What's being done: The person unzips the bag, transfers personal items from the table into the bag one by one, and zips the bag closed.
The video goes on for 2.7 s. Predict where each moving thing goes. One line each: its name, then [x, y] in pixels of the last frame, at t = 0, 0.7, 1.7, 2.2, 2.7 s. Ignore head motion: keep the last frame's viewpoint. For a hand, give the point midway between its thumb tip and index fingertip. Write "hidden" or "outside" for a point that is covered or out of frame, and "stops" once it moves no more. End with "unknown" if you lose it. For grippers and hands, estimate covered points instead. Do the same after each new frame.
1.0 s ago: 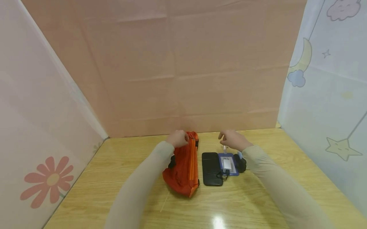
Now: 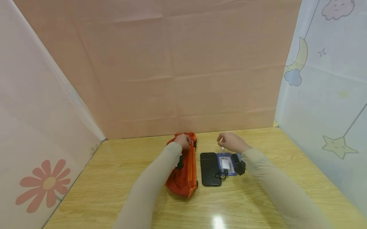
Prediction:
right hand: [222, 144] [220, 144] [196, 138] [197, 139] [199, 140]

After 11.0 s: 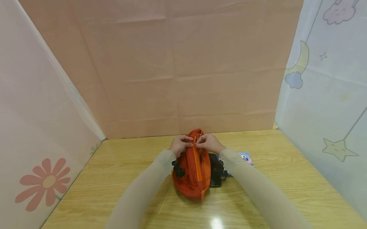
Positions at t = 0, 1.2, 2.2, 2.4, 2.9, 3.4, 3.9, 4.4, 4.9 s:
left hand: [196, 143] [192, 140] [190, 139] [191, 140] [190, 140] [191, 143] [196, 153] [197, 154] [198, 155]
right hand: [199, 147] [200, 173] [199, 147] [197, 146] [197, 149] [199, 148] stops

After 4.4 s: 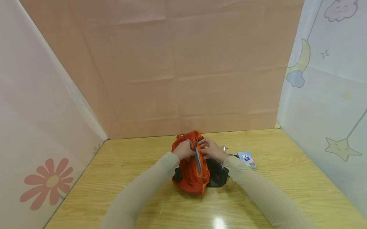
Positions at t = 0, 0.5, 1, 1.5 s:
left hand: [197, 154] [199, 155] [195, 151] [188, 147]

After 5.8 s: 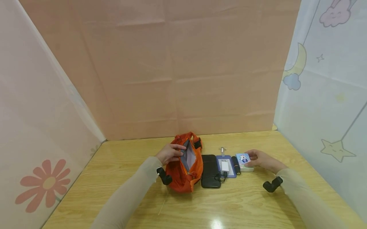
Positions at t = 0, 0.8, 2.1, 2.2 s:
light blue tissue pack: [245, 162] [246, 161] [240, 155] [238, 155]
right hand: [249, 161] [251, 159] [246, 151] [245, 151]

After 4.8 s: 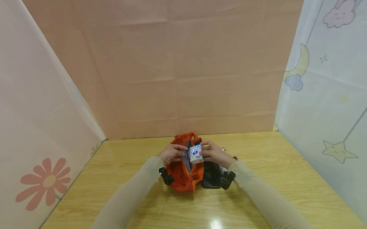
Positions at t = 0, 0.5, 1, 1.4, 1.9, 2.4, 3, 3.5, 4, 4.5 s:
right hand: [203, 149] [201, 152] [199, 152] [199, 153] [199, 155] [198, 156] [196, 157] [197, 158] [197, 159] [201, 155]

